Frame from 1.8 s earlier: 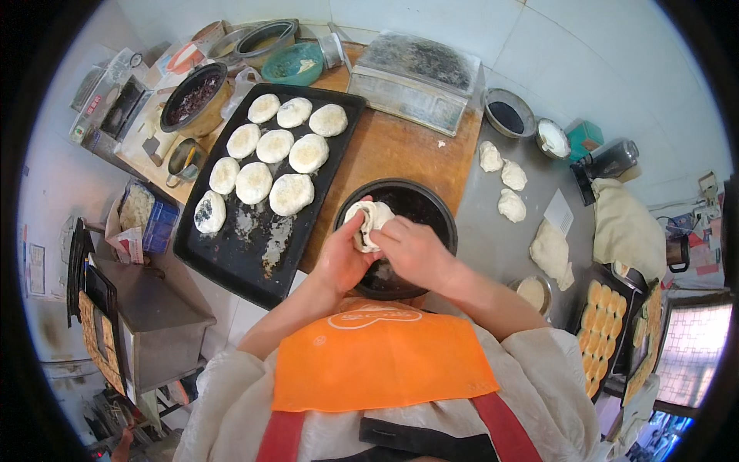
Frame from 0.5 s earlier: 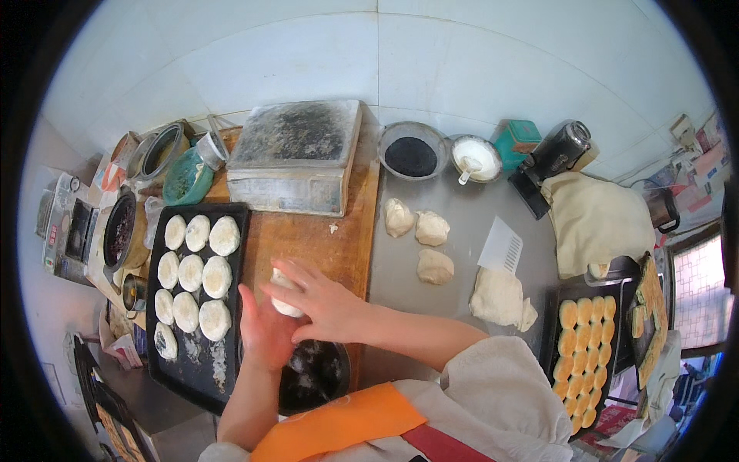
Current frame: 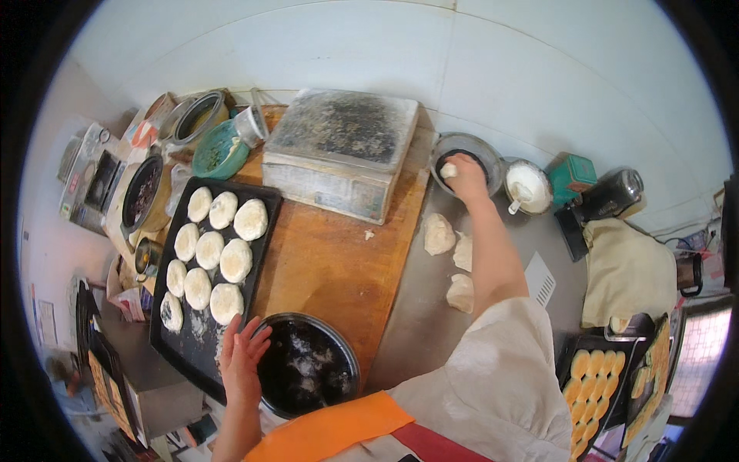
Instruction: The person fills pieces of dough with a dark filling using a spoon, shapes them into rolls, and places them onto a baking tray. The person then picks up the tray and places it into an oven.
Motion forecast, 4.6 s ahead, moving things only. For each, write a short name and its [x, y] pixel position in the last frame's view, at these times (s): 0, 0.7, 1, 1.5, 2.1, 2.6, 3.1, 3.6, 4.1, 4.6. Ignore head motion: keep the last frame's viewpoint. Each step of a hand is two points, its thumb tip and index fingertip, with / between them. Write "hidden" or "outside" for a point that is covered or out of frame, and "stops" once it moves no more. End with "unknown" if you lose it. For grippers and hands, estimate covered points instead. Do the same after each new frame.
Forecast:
dough piece: [451, 172] [194, 343] [189, 330] [198, 313] [195, 329] stops
dough piece: [461, 292] [461, 292] [461, 292] [461, 292] [432, 281] [345, 351] [279, 356] [204, 335] [259, 330] [258, 320]
metal spoon: hidden [270, 395] hidden hidden hidden hidden hidden [322, 351] [322, 334] [310, 355]
left hand: [234, 333]/[241, 316] [177, 346]/[199, 325] [167, 370]/[170, 360] [212, 325]/[194, 304] [283, 356]/[271, 317] [319, 322]/[335, 331] [256, 339]/[289, 342] [215, 349]/[205, 325] [247, 326]/[258, 310] [239, 309]/[252, 298]
right hand: [452, 174]/[449, 156] [211, 357]/[197, 328] [198, 341]/[184, 313] [193, 330]/[180, 301] [419, 283]/[429, 272] [364, 316]/[361, 321] [256, 402]/[248, 391] [310, 363]/[313, 360] [313, 337]/[312, 333] [304, 371]/[304, 367]

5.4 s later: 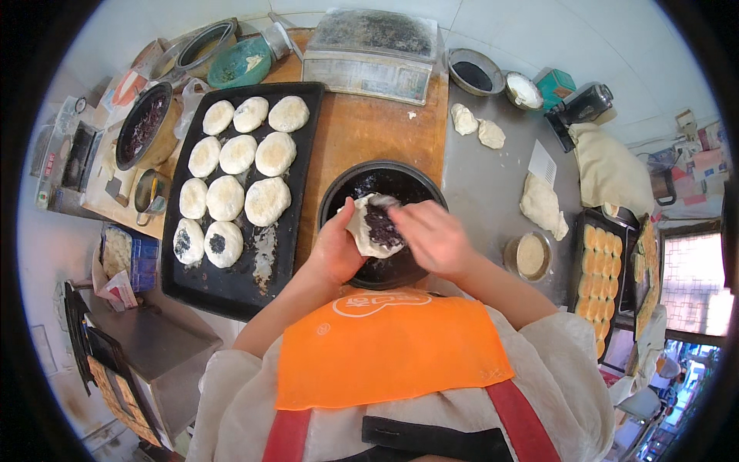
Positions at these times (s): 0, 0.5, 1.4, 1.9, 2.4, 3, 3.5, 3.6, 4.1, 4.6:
dough piece: [376, 225] [373, 220] [344, 209] [380, 204] [411, 213] [422, 181] [457, 108] [458, 93] [487, 71] [310, 216]
metal spoon: [393, 217] [407, 219] [396, 244] stops
left hand: [348, 197]/[380, 199] [350, 209]/[369, 194] [339, 202]/[347, 183] [363, 192]/[372, 178] [403, 207]/[411, 200] [394, 160]/[410, 159] [432, 80]/[429, 93] [432, 80]/[397, 83] [368, 146]/[347, 138] [263, 205]/[308, 184]
right hand: [409, 225]/[400, 210] [422, 214]/[413, 211] [358, 216]/[360, 195] [387, 193]/[385, 187] [418, 208]/[410, 174] [428, 205]/[433, 191] [442, 138]/[448, 100] [451, 107]/[450, 85] [489, 72]/[491, 56] [320, 245]/[292, 191]

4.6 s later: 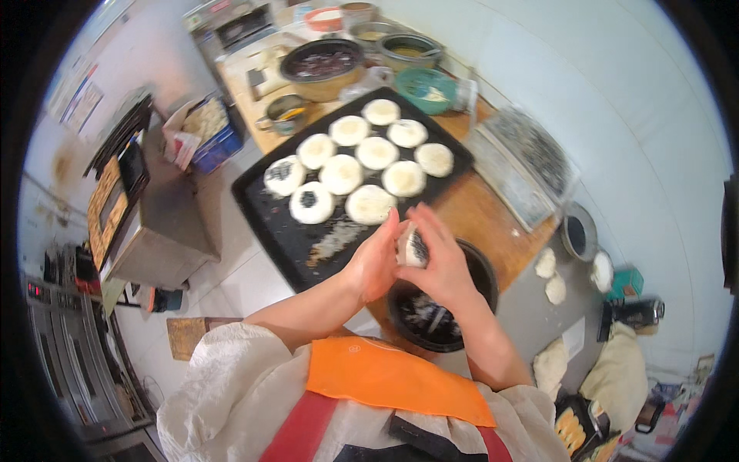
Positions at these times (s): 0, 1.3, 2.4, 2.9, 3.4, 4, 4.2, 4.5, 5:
dough piece: [412, 246] [341, 235] stops
dough piece: [555, 289] [555, 289] [525, 323] [515, 315] [515, 315] [515, 315] [515, 315] [515, 315] [509, 325]
left hand: [389, 209]/[425, 223] [345, 241]/[362, 217] [532, 303]/[530, 280] [318, 372]/[310, 365] [94, 160]/[88, 126] [238, 103]/[267, 96] [232, 106]/[263, 97] [288, 99]/[332, 88] [503, 255]/[510, 257]
right hand: [401, 270]/[417, 219] [537, 295]/[552, 292] [524, 329]/[537, 328] [493, 318]/[502, 308] [299, 115]/[319, 113] [302, 90]/[302, 90] [302, 102]/[311, 103] [263, 142]/[277, 94] [497, 311]/[503, 311]

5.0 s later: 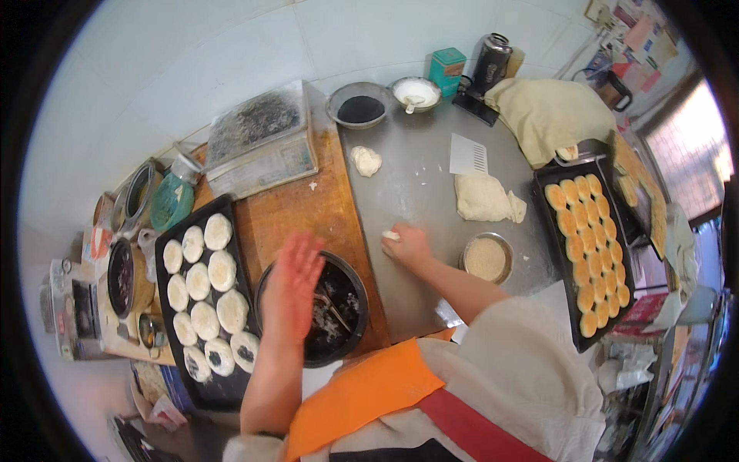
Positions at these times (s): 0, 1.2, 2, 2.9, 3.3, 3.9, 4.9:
dough piece: [393, 239] [190, 327] [229, 313] [266, 323] [271, 322] [237, 323] [247, 326]
metal spoon: [330, 308] [325, 287] [328, 292] [286, 303] [311, 300] hidden [335, 339]
left hand: [273, 254]/[296, 232] [197, 309]/[201, 285] [251, 293]/[249, 280] [259, 296]/[283, 285] [270, 300]/[289, 285] [241, 311]/[239, 297] [255, 311]/[252, 295]
right hand: [382, 237]/[390, 228] [349, 302]/[344, 300] [336, 289]/[338, 287] [316, 307]/[297, 303] [324, 290]/[315, 292] [314, 327]/[313, 324] [341, 339]/[337, 341]

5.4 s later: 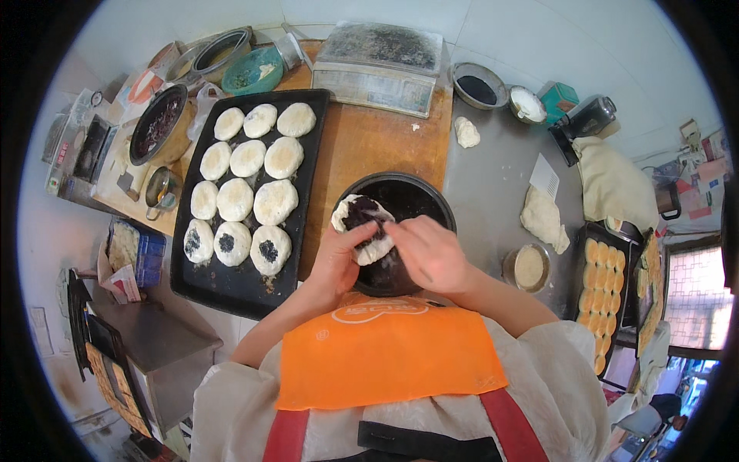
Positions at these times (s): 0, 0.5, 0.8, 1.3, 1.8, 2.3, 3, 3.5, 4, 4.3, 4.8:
dough piece: [363, 228] [348, 221] [351, 225] [361, 216] [379, 196] [423, 206] [387, 186] [437, 177] [473, 89] [493, 91] [432, 158]
metal spoon: [381, 222] [420, 229] hidden hidden hidden hidden hidden hidden hidden hidden hidden
left hand: [370, 223]/[372, 204] [351, 225]/[353, 198] [354, 226]/[362, 201] [354, 206]/[363, 188] [417, 194]/[419, 168] [450, 206]/[455, 196] [383, 174]/[400, 176] [390, 133]/[429, 149] [305, 185]/[324, 184] [329, 176]/[343, 173] [324, 168]/[362, 166]
right hand: [407, 241]/[398, 223] [414, 246]/[411, 222] [380, 245]/[373, 216] [381, 241]/[374, 223] [380, 199]/[382, 193] [433, 202]/[435, 196] [400, 196]/[406, 183] [431, 199]/[438, 149] [476, 98]/[470, 84] [492, 96]/[497, 81] [451, 163]/[437, 133]

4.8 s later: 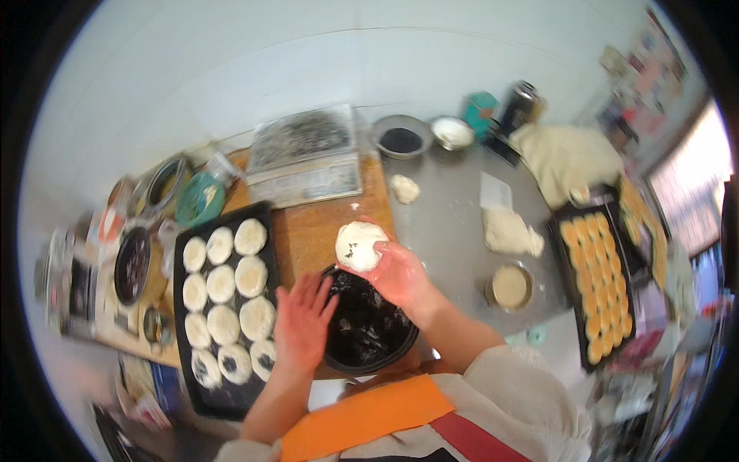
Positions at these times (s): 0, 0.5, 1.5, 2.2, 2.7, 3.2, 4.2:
dough piece: [361, 245] [409, 141] [305, 324] [219, 403] [219, 397] [223, 402] [211, 402]
dough piece: [404, 188] [404, 188] [404, 188] [404, 188] [404, 188] [404, 188] [388, 198]
left hand: [274, 292]/[309, 274] [239, 339]/[264, 325] [260, 322]/[291, 304] [227, 413]/[233, 406] [230, 413]/[232, 403] [213, 421]/[206, 415] [285, 336]/[282, 312]
right hand: [378, 244]/[358, 218] [398, 150]/[405, 132] [313, 338]/[299, 283] [212, 410]/[201, 401] [226, 411]/[213, 406] [214, 405]/[201, 393] [392, 202]/[381, 190]

